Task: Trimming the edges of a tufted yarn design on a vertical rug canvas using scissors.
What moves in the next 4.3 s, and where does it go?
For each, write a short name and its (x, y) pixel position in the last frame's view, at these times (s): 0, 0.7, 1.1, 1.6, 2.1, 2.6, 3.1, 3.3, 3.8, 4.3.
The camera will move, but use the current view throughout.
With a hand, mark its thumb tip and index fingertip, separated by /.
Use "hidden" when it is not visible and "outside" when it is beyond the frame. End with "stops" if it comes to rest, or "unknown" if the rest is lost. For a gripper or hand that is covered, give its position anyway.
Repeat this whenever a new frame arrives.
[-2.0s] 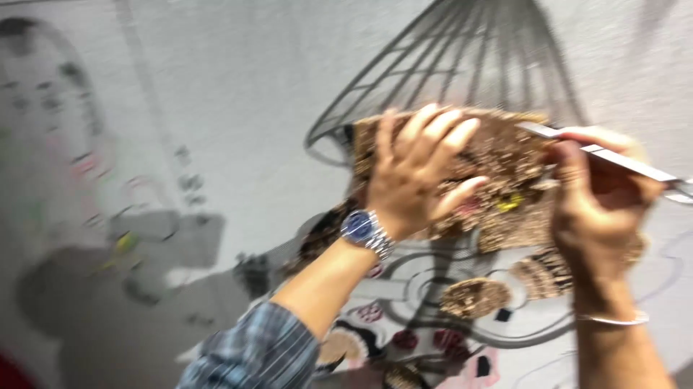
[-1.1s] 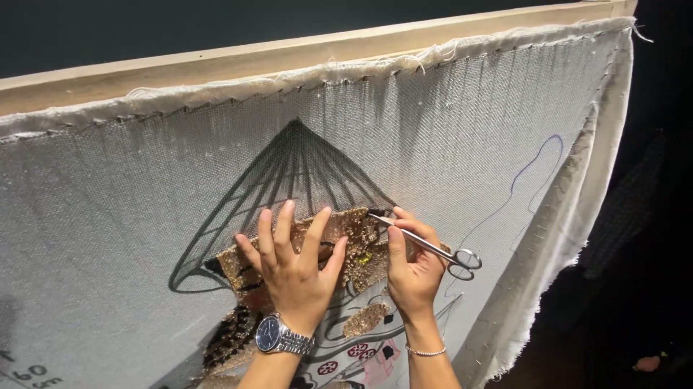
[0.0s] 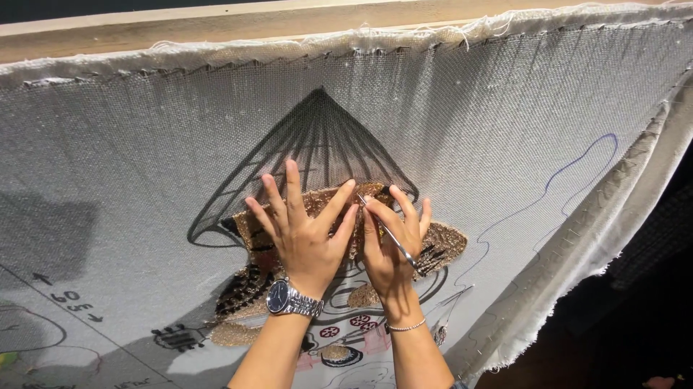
left hand: (354, 208)/(348, 184) (350, 208)/(346, 183) (349, 208)/(346, 183) (348, 208)/(344, 182) (347, 208)/(343, 183) (347, 208)/(344, 185) (348, 207)/(343, 184) (347, 208)/(343, 185) (343, 208)/(340, 185) (340, 211)/(336, 187)

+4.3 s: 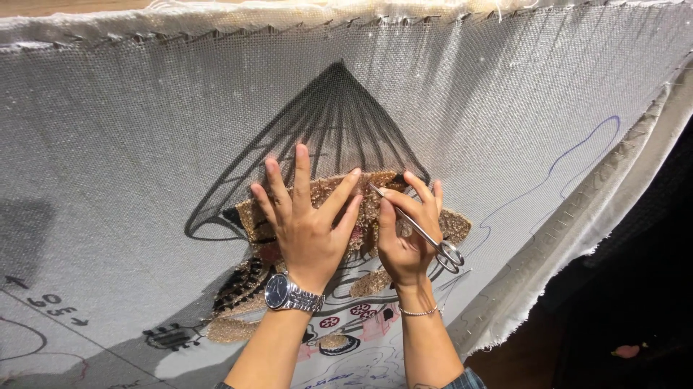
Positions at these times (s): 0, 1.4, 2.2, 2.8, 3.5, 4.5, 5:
small silver scissors: (418, 228) (420, 226) (422, 223) (444, 227) (440, 226) (441, 227) (426, 220)
left hand: (359, 197)/(356, 172) (361, 201)/(356, 171) (363, 202)/(357, 171) (367, 203)/(358, 170) (386, 199)/(386, 166) (384, 194)/(386, 164) (383, 195)/(384, 170)
right hand: (382, 200)/(385, 194) (386, 198)/(388, 191) (388, 194)/(389, 187) (411, 194)/(413, 187) (409, 196)/(412, 189) (403, 195)/(407, 188) (391, 192)/(397, 183)

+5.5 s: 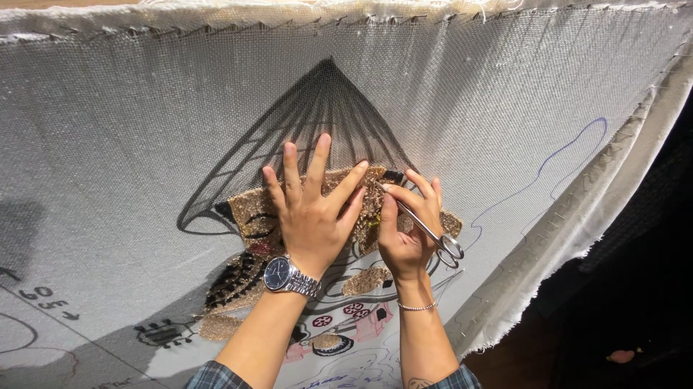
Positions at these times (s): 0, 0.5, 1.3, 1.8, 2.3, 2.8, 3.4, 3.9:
small silver scissors: (423, 225) (407, 221) (419, 223) (418, 225) (408, 220) (416, 225) stops
left hand: (362, 191)/(365, 164) (364, 193)/(365, 166) (362, 193)/(365, 165) (362, 192)/(364, 166) (361, 193)/(363, 166) (362, 193)/(365, 167) (361, 191)/(364, 167) (367, 178)/(362, 165)

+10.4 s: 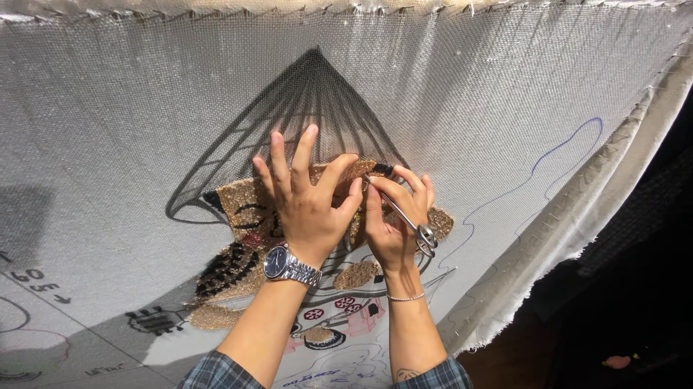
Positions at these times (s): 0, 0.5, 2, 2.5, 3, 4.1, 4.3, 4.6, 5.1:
small silver scissors: (403, 216) (406, 221) (400, 219) (406, 219) (399, 219) (403, 219) (401, 216) (404, 218) (417, 222)
right hand: (369, 188)/(373, 181) (372, 191)/(375, 185) (364, 190)/(368, 181) (372, 193)/(373, 187) (364, 189)/(368, 181) (367, 190)/(369, 182) (366, 189)/(369, 181) (370, 191)/(373, 183) (382, 197)/(381, 190)

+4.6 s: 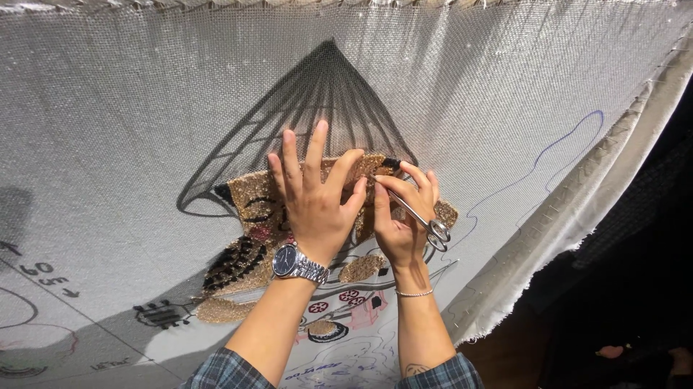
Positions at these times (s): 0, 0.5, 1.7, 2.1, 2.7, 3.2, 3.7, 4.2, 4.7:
small silver scissors: (413, 213) (425, 216) (456, 194) (419, 217) (402, 214) (404, 233) (381, 250) (388, 277) (435, 262)
left hand: (364, 180)/(360, 155) (366, 188)/(361, 157) (386, 190)/(388, 135) (360, 201)/(366, 145) (352, 204)/(335, 154) (333, 216)/(300, 171) (332, 222)/(325, 219) (348, 228)/(360, 231) (386, 227)/(392, 230)
right hand: (378, 185)/(381, 177) (391, 192)/(389, 185) (423, 179)/(426, 169) (388, 201)/(390, 192) (372, 199)/(372, 189) (372, 214)/(375, 206) (349, 231)/(351, 222) (363, 259)/(358, 241) (405, 245)/(409, 234)

